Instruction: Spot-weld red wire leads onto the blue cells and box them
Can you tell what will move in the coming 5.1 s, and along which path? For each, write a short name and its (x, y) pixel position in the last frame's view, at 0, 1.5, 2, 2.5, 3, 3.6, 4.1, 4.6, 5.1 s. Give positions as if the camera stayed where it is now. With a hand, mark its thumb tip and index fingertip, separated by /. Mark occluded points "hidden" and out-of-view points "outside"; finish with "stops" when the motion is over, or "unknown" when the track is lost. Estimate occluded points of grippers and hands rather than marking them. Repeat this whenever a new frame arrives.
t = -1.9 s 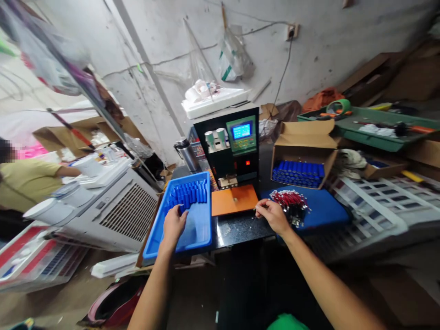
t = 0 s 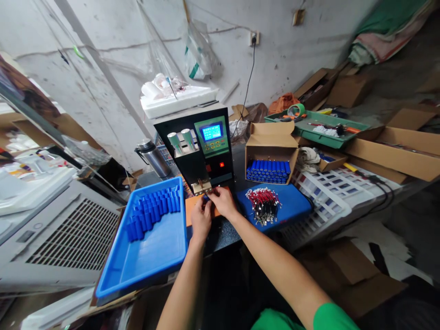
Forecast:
black wire lead: hidden hidden hidden (210, 209) (211, 207) (221, 203) (218, 199) (214, 193) (210, 194)
left hand: (210, 201)/(210, 197) (209, 202)/(209, 196) (208, 221)/(208, 217) (210, 210)/(211, 210) (209, 211)/(211, 208) (212, 205)/(209, 198) (212, 199)/(211, 198) stops
right hand: (208, 192)/(208, 195) (212, 198)/(213, 202) (213, 198)/(216, 203) (212, 206)/(212, 206) (214, 203)/(216, 204) (223, 192)/(224, 196) (221, 192)/(223, 196) (216, 192)/(219, 197) (209, 192)/(211, 197)

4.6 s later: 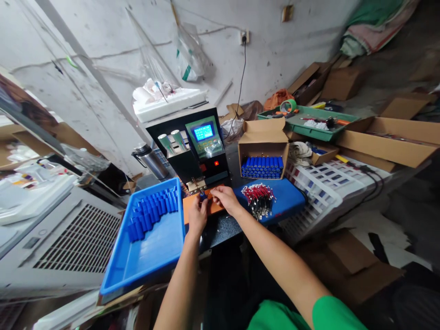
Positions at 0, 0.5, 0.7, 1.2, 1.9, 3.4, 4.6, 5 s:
blue cylindrical cell: (202, 197) (202, 198) (202, 198) (201, 198) (201, 198) (236, 168) hidden hidden
left hand: (207, 199)/(206, 195) (206, 199)/(205, 195) (205, 199)/(205, 194) (205, 199)/(206, 195) (205, 199)/(206, 196) (237, 171)/(233, 165) (241, 201)/(239, 190) (228, 225)/(227, 218)
right hand: (210, 191)/(213, 195) (204, 191)/(205, 195) (203, 192)/(206, 195) (203, 192)/(205, 195) (203, 192)/(205, 195) (279, 175)/(277, 181) (277, 174)/(275, 179) (275, 180)/(273, 182)

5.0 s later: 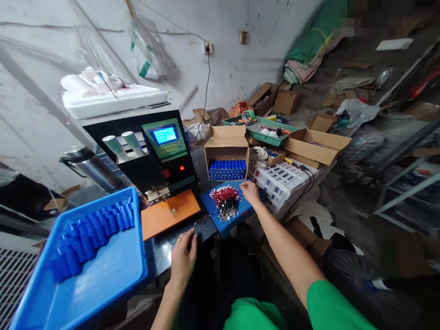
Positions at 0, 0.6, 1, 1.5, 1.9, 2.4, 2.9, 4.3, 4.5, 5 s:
blue cylindrical cell: hidden hidden hidden hidden hidden hidden (52, 283) (165, 211) stops
red wire lead: hidden hidden hidden (189, 228) (184, 239) (191, 248) (198, 253) (169, 204) stops
black wire lead: hidden (203, 222) (177, 246) hidden hidden hidden hidden hidden hidden hidden
left hand: (196, 236)/(196, 229) (197, 229)/(197, 226) (183, 243)/(179, 236) (189, 232)/(190, 228) (188, 239)/(190, 241) (151, 257)/(152, 252) (66, 290)/(65, 278) (171, 211)/(170, 206) stops
right hand: (240, 185)/(239, 187) (210, 216)/(212, 216) (208, 217)/(209, 219) (191, 228)/(192, 230) (188, 238)/(187, 237) (188, 247)/(192, 248) (193, 250)/(198, 251) (168, 203)/(169, 206) stops

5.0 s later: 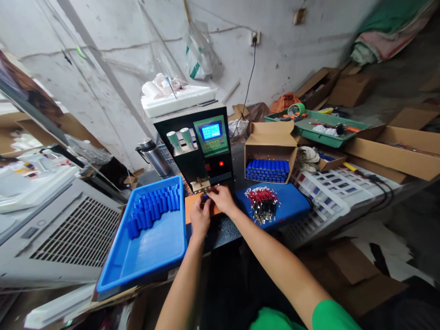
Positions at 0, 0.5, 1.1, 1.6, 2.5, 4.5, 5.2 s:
black wire lead: hidden hidden hidden hidden (210, 205) (209, 192) (209, 192)
left hand: (209, 199)/(208, 194) (210, 199)/(208, 193) (211, 198)/(209, 193) (207, 216)/(208, 215) (210, 207)/(211, 207) (209, 199)/(208, 195) (209, 199)/(209, 197)
right hand: (206, 191)/(207, 193) (207, 191)/(207, 193) (212, 196)/(212, 199) (214, 195)/(216, 200) (210, 203)/(215, 206) (205, 190)/(208, 194) (206, 190)/(208, 194)

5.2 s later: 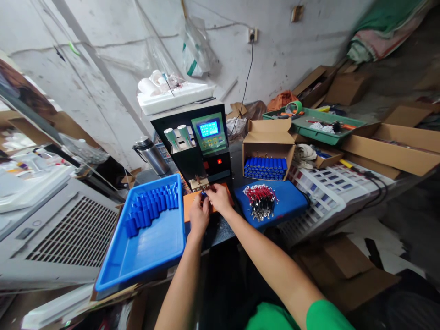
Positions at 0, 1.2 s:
blue cylindrical cell: (203, 195) (235, 181)
left hand: (207, 197)/(207, 195) (234, 185)/(230, 177)
right hand: (205, 188)/(206, 192) (285, 179)/(281, 184)

